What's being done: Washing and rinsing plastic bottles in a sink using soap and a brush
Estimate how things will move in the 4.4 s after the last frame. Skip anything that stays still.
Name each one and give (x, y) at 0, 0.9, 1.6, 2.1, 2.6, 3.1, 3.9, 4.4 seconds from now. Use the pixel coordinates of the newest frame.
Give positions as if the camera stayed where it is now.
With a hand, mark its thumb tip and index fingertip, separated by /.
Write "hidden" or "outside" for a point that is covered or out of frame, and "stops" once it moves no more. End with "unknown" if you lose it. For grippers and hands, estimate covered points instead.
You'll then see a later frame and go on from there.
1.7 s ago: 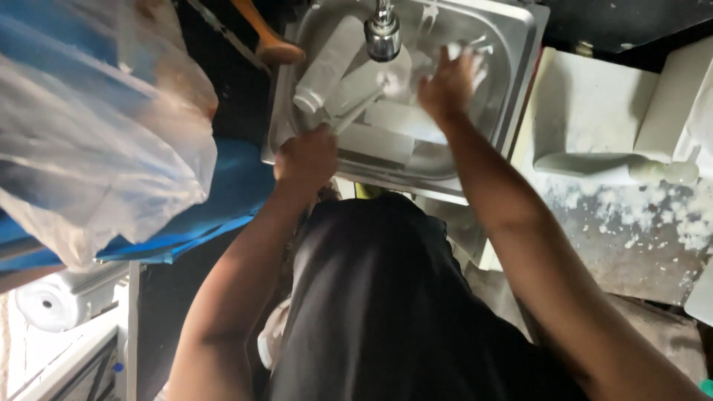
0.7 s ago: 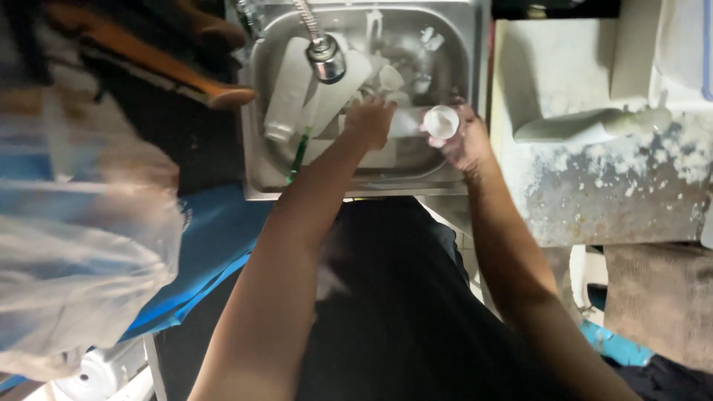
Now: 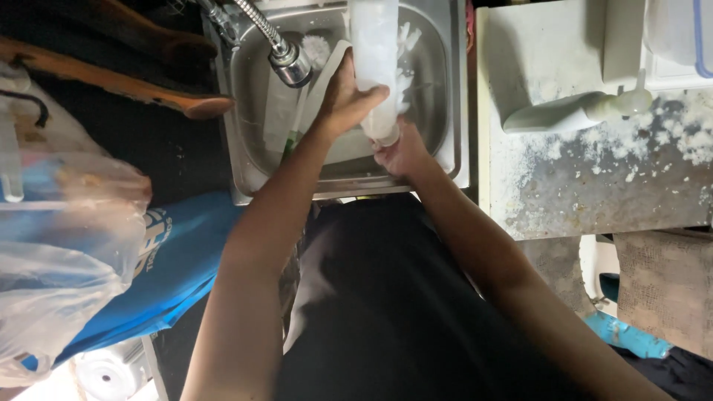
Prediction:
bottle brush with green grip: (300, 109) (299, 105) (303, 126) (338, 140) (332, 150) (336, 145) (334, 137) (339, 133)
translucent plastic squeeze bottle: (375, 65) (330, 87) stops
white plastic bottle cap: (387, 139) (404, 127) (394, 99) (371, 88) (365, 91) (370, 75) (368, 61) (373, 54)
left hand: (383, 91)/(371, 59) (304, 99)/(267, 73) (289, 168)/(280, 157) (318, 176)/(323, 157) (323, 167)/(327, 159) (325, 185)/(330, 171) (325, 157)/(331, 155) (329, 149)/(336, 157)
right hand: (388, 118)/(374, 123) (411, 112)/(392, 120) (403, 82)/(398, 90) (390, 62)/(377, 74) (366, 79)/(368, 69) (356, 85)/(365, 80) (378, 41)/(366, 46) (359, 52)/(362, 48)

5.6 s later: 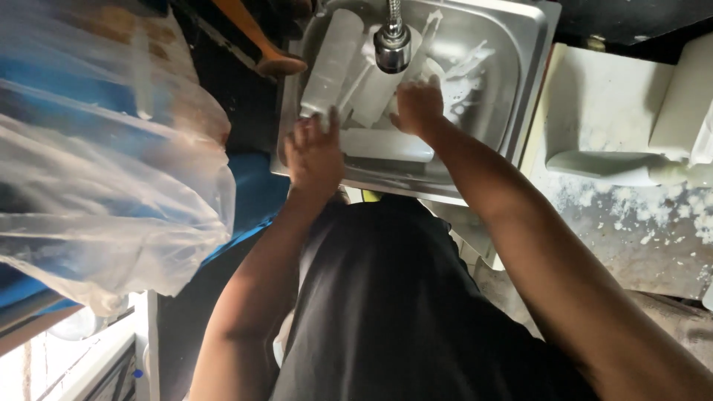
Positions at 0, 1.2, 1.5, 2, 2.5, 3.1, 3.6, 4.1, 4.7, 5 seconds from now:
bottle brush with green grip: (350, 95) hidden hidden (367, 129) (380, 111) (408, 97) (417, 149) (410, 144) (407, 145) (401, 142)
translucent plastic squeeze bottle: (384, 145) (439, 105) (493, 76) (508, 90) (500, 167) stops
white plastic bottle cap: hidden (440, 135) (430, 137) (435, 135) (458, 114) (460, 112) (452, 87) (432, 88) (429, 89) (431, 98)
left hand: (334, 146)/(335, 116) (418, 114)/(397, 107) (454, 101)/(437, 73) (446, 96)/(415, 67) (349, 150)/(344, 137) (382, 133)/(378, 118) (369, 182)/(378, 157) (379, 169)/(378, 155) (383, 155)/(377, 173) (367, 169)/(374, 160)
right hand: (391, 113)/(404, 95) (456, 127)/(446, 129) (432, 124)/(419, 125) (449, 125)/(428, 128) (480, 96)/(468, 101) (479, 95)/(465, 92) (469, 81)/(457, 76) (427, 78)/(425, 81) (432, 77)/(426, 74) (424, 87)/(428, 91)

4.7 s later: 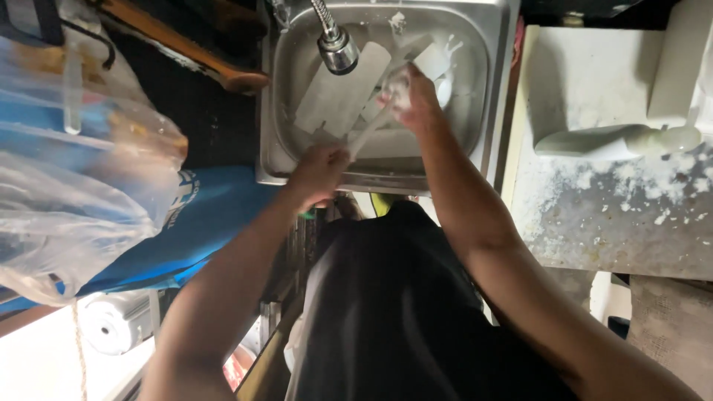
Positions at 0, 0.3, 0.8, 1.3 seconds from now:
white plastic bottle cap: (400, 89) (401, 97) (399, 78) (404, 67)
left hand: (347, 155)/(346, 173) (338, 171)/(345, 161) (346, 148)/(347, 158) (352, 157)/(349, 165)
right hand: (400, 77)/(395, 75) (392, 87)/(397, 90) (387, 85)/(397, 62) (395, 62)/(397, 64)

